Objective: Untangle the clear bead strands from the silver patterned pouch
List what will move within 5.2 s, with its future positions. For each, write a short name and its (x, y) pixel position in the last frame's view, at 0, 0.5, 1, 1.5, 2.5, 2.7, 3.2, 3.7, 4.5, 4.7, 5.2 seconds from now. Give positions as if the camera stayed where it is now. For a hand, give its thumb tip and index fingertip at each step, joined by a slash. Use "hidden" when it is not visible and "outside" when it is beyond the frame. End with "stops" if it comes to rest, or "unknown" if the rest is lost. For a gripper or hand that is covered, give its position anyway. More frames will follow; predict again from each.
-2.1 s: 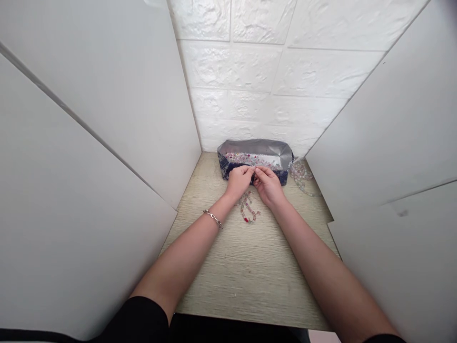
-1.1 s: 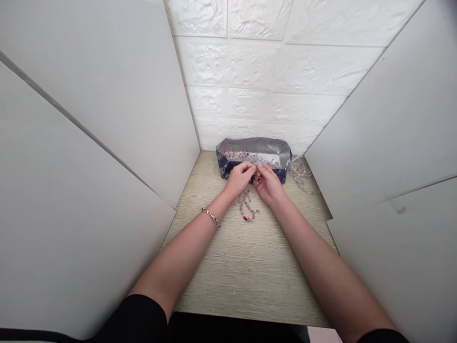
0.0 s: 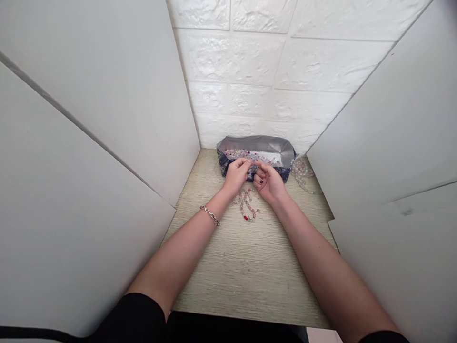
left hand: (252, 160)/(251, 166) (251, 161)/(251, 166) (259, 166)/(258, 172) (259, 168)/(260, 172) (260, 167)/(259, 171) (260, 167)/(259, 172) (260, 166)/(259, 172) (260, 164)/(256, 172) (263, 168)/(259, 170) (265, 169)/(261, 176) (252, 164)/(249, 169)
right hand: (261, 164)/(257, 163) (257, 166)/(259, 168) (263, 162)/(259, 167) (265, 160)/(261, 165) (265, 160)/(261, 165) (265, 160)/(260, 165) (263, 160)/(259, 165) (260, 163)/(260, 169) (264, 161)/(263, 172) (263, 161)/(264, 172) (258, 174)/(261, 164)

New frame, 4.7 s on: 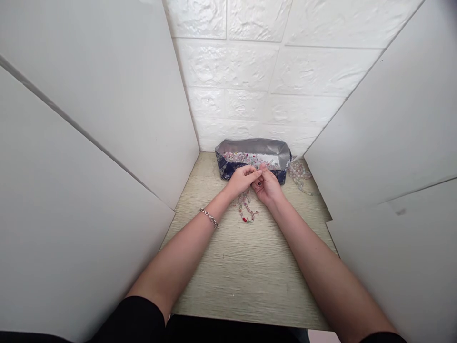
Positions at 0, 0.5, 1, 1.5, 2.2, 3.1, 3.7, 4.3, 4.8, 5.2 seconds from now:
left hand: (263, 172)/(259, 178) (250, 167)/(248, 172) (246, 165)/(243, 169) (247, 164)/(242, 169) (248, 164)/(245, 169) (250, 165)/(249, 168) (258, 169)/(256, 175) stops
right hand: (261, 163)/(262, 175) (256, 176)/(259, 166) (258, 170)/(260, 166) (267, 153)/(273, 139) (260, 162)/(268, 154) (262, 159)/(262, 165) (259, 160)/(256, 164) stops

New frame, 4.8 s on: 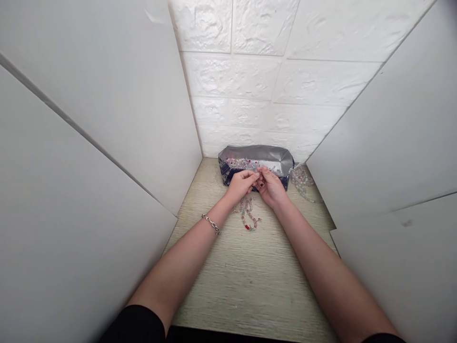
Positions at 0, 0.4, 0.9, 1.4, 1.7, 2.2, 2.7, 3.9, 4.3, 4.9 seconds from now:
left hand: (260, 175)/(259, 180) (260, 174)/(257, 180) (259, 172)/(257, 179) (258, 172)/(256, 179) (258, 171)/(254, 179) (257, 171)/(254, 179) (257, 173)/(256, 179) (257, 171)/(255, 179) (252, 165)/(260, 175) (256, 169)/(263, 183)
right hand: (263, 166)/(259, 170) (261, 168)/(257, 171) (259, 168)/(255, 171) (258, 169)/(255, 171) (258, 169)/(255, 173) (259, 169)/(256, 174) (260, 168)/(256, 171) (257, 170)/(256, 176) (258, 167)/(260, 177) outside/(413, 119)

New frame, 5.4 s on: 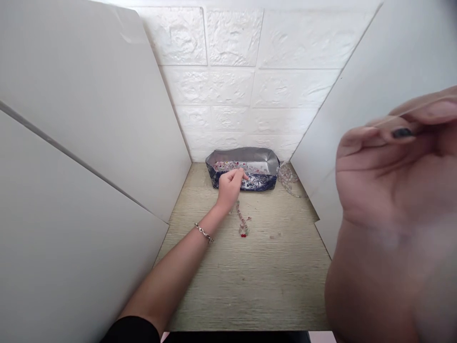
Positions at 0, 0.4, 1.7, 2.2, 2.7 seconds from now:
left hand: (244, 171)/(248, 183) outside/(379, 334) (255, 171)/(258, 176) (267, 178)/(267, 175) (277, 187)/(279, 178)

